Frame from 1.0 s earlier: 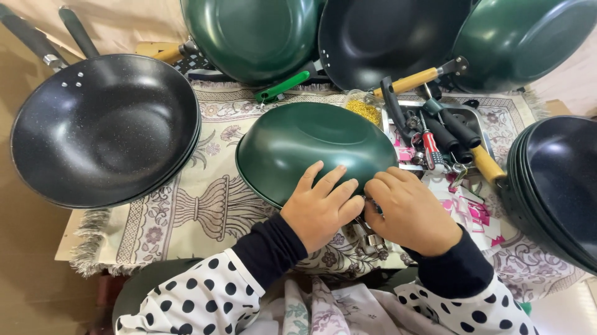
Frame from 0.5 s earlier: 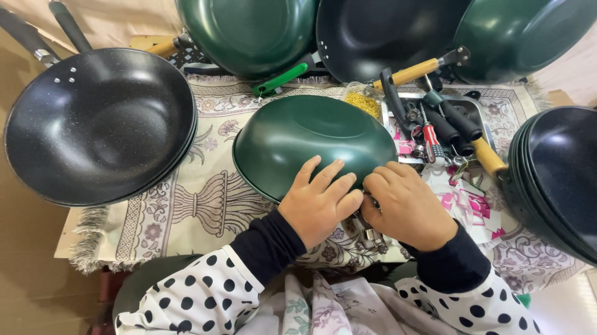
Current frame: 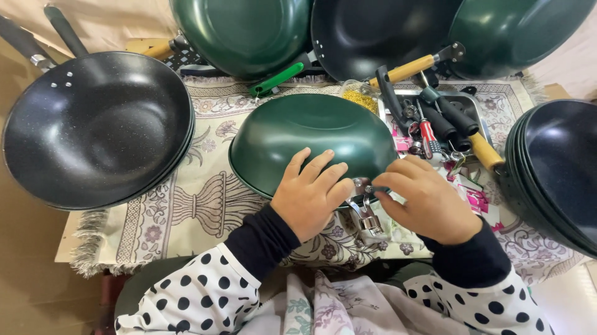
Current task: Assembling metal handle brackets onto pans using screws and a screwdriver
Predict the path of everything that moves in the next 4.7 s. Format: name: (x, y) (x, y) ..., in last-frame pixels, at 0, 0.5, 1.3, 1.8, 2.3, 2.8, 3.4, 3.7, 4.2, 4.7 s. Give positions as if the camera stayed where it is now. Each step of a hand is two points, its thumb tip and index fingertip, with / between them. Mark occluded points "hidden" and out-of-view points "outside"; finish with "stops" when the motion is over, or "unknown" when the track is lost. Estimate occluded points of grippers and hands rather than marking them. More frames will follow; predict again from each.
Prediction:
right hand: (378, 191)/(375, 184) (370, 189)/(371, 185) (371, 190)/(370, 185) (369, 188)/(368, 183) (356, 190)/(365, 188) (360, 186)/(364, 185) (376, 192)/(375, 185) (371, 194)/(371, 188) (371, 192)/(373, 190) (392, 171)/(386, 167)

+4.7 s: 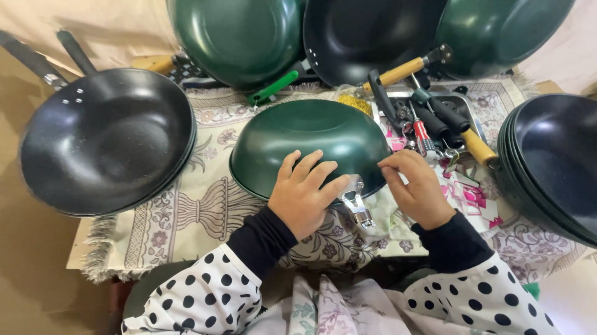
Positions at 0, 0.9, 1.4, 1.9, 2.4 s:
green pan with metal handle bracket: (310, 149) (294, 156) (290, 157) (296, 155) (291, 150)
left hand: (323, 185)/(346, 178) (274, 198)/(290, 179) (272, 211)/(285, 182) (286, 207)/(305, 186) (275, 187)/(297, 171)
right hand: (386, 167)/(379, 163) (369, 152)/(366, 127) (361, 148)/(361, 125) (366, 144)/(366, 122) (369, 138)/(378, 115)

